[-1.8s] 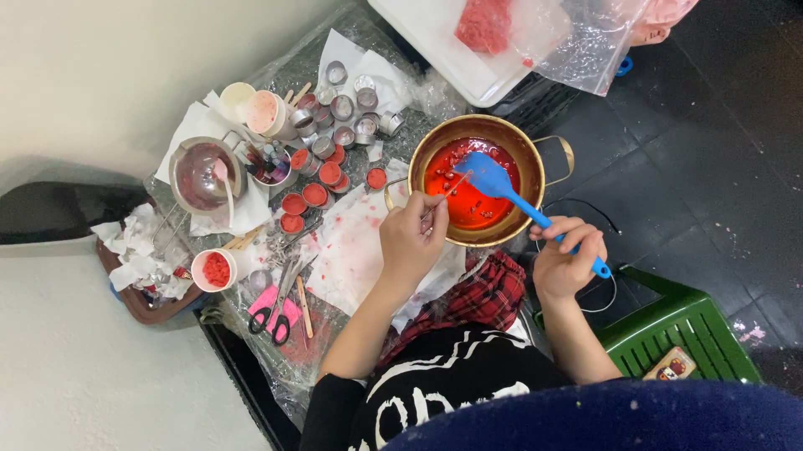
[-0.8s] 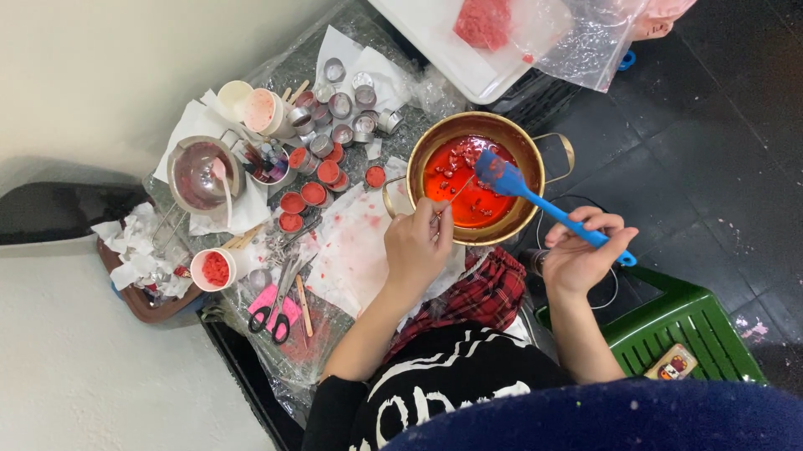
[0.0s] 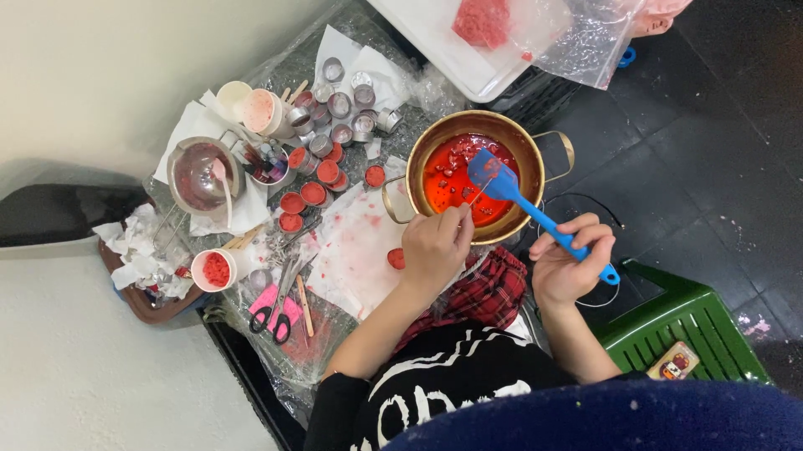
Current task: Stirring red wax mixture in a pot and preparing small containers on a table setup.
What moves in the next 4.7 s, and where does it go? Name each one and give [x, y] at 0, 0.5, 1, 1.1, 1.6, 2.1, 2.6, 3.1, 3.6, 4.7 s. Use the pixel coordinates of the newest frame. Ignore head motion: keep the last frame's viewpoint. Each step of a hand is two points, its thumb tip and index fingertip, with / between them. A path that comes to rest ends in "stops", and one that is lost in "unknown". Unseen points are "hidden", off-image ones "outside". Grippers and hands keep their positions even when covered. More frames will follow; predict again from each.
blue silicone spatula: [537, 214] [532, 214] [532, 221] [535, 220] [534, 222] [524, 226] [526, 222] [530, 219] [534, 207] [534, 208]
thin metal stick: [479, 193] [479, 197] [461, 186] [466, 191] [462, 186] [481, 204] [472, 197] [466, 208] [470, 199] [466, 206]
right hand: [617, 240]/[578, 243] [609, 230]/[574, 238] [611, 238]/[574, 245] [612, 234]/[575, 242] [613, 244]/[574, 248] [600, 241]/[562, 248] [606, 235]/[567, 244] [610, 234]/[573, 242] [612, 221]/[580, 234] [608, 218]/[583, 233]

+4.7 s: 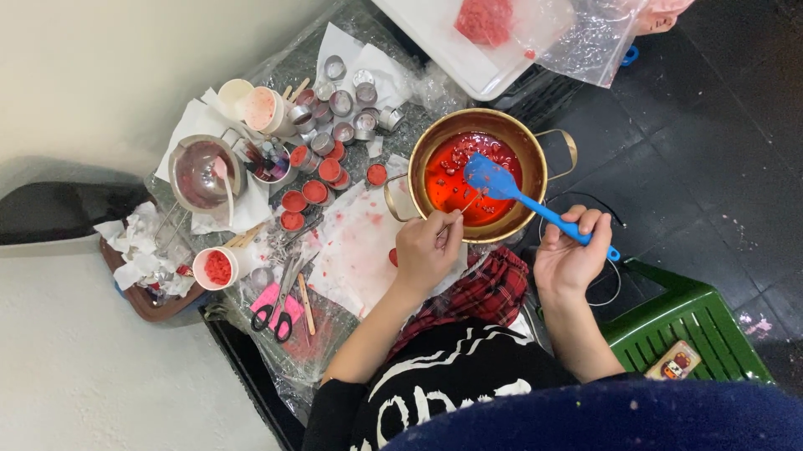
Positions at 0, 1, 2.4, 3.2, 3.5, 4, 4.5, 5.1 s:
blue silicone spatula: [536, 207] [532, 212] [533, 221] [535, 220] [536, 217] [514, 227] [534, 224] [509, 201]
thin metal stick: [468, 204] [469, 207] [466, 199] [453, 191] [434, 196] [308, 257] [316, 255] [316, 255]
left hand: [460, 217]/[457, 222] [459, 215]/[454, 222] [452, 214]/[455, 211] [444, 208]/[436, 214] [431, 207]/[428, 207] [311, 255]/[304, 247] [406, 228]/[392, 198] [425, 237]/[420, 226]
right hand: [611, 216]/[585, 232] [612, 219]/[580, 234] [592, 253]/[561, 255] [592, 266]/[558, 255] [582, 241]/[560, 240] [550, 233]/[531, 235] [580, 217]/[558, 217] [523, 210]/[519, 224]

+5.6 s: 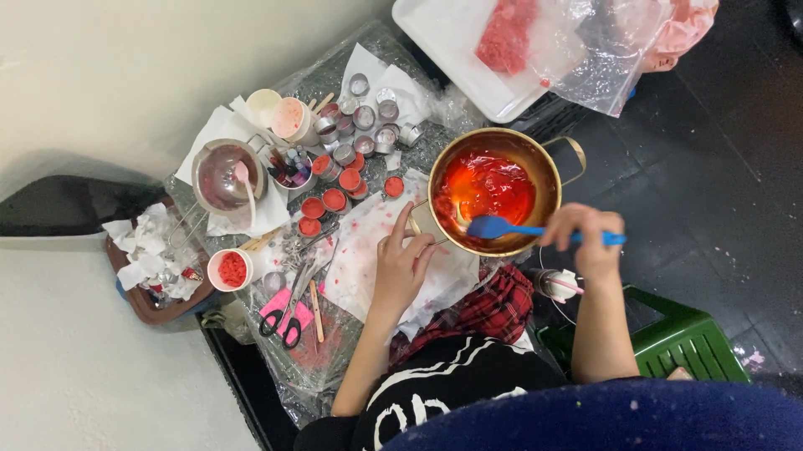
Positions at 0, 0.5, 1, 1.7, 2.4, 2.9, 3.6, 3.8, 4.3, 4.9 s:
blue silicone spatula: [537, 232] [557, 202] [530, 218] [524, 215] [524, 213] [555, 220] [577, 211] [570, 214] [561, 181] [543, 184]
left hand: [434, 249]/[431, 242] [443, 252]/[437, 245] [446, 253]/[438, 247] [445, 255]/[439, 249] [446, 255]/[440, 249] [445, 257]/[439, 252] [465, 271]/[463, 262] [470, 266]/[467, 257] [478, 274]/[474, 270] [478, 272]/[472, 271]
right hand: [591, 214]/[561, 244] [580, 199]/[565, 223] [549, 222]/[543, 244] [543, 219]/[538, 241] [541, 216]/[539, 240] [608, 197]/[584, 236] [582, 217]/[590, 209] [576, 213]/[584, 211] [565, 180]/[573, 178] [554, 187]/[554, 176]

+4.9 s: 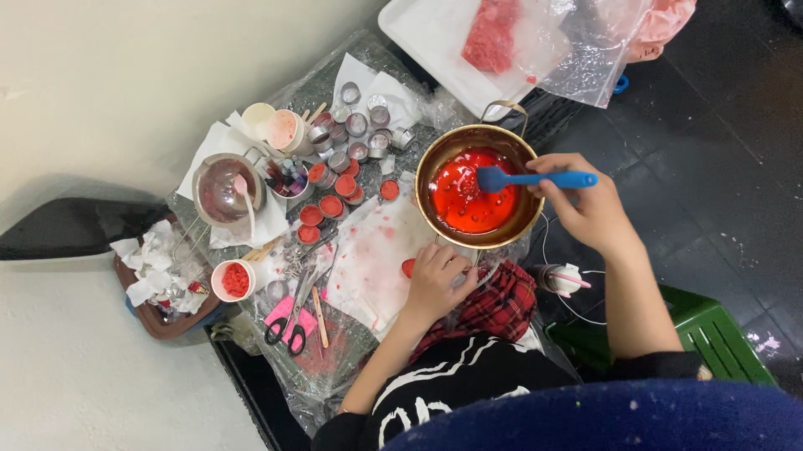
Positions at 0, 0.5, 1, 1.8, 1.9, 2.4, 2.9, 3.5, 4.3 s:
blue silicone spatula: [532, 179] [535, 153] [534, 167] [541, 188] [543, 192] [508, 224] [482, 218] [467, 186] [458, 206]
right hand: [543, 182]/[542, 171] [551, 171]/[531, 153] [552, 181]/[536, 167] [545, 189]/[542, 178] [544, 193]/[545, 185] [506, 215]/[509, 215] [486, 208]/[486, 210] [473, 178]/[471, 178] [453, 195]/[458, 211]

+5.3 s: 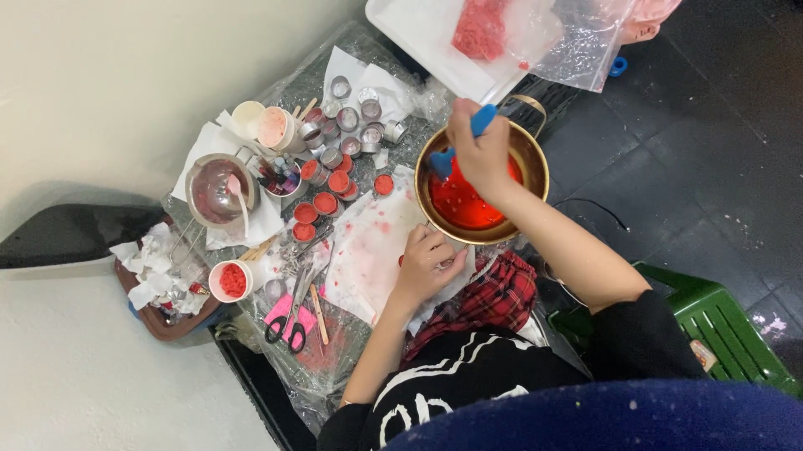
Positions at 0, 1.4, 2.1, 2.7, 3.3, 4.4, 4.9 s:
blue silicone spatula: [459, 142] [468, 201] [476, 206] [487, 209] [499, 199] [553, 176] [521, 135]
right hand: [457, 104]/[457, 136] [462, 201]/[464, 198] [475, 200]/[473, 199] [489, 201]/[484, 201] [502, 203]/[504, 201] [554, 175]/[568, 172] [519, 133]/[523, 130]

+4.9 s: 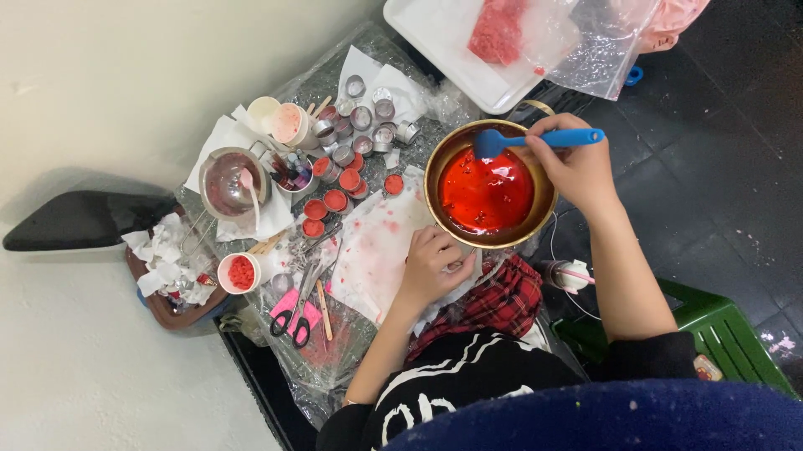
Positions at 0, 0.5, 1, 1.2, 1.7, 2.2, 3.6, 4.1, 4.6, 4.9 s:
blue silicone spatula: [532, 140] [529, 124] [536, 132] [541, 132] [524, 131] [501, 144] [541, 222] [570, 206] [547, 205] [556, 199]
right hand: [530, 138]/[535, 136] [531, 116]/[531, 115] [536, 125]/[537, 126] [545, 124]/[545, 124] [527, 125]/[527, 124] [501, 148]/[501, 145] [557, 211]/[553, 231] [593, 185]/[574, 211] [556, 201]/[545, 210] [562, 195]/[552, 202]

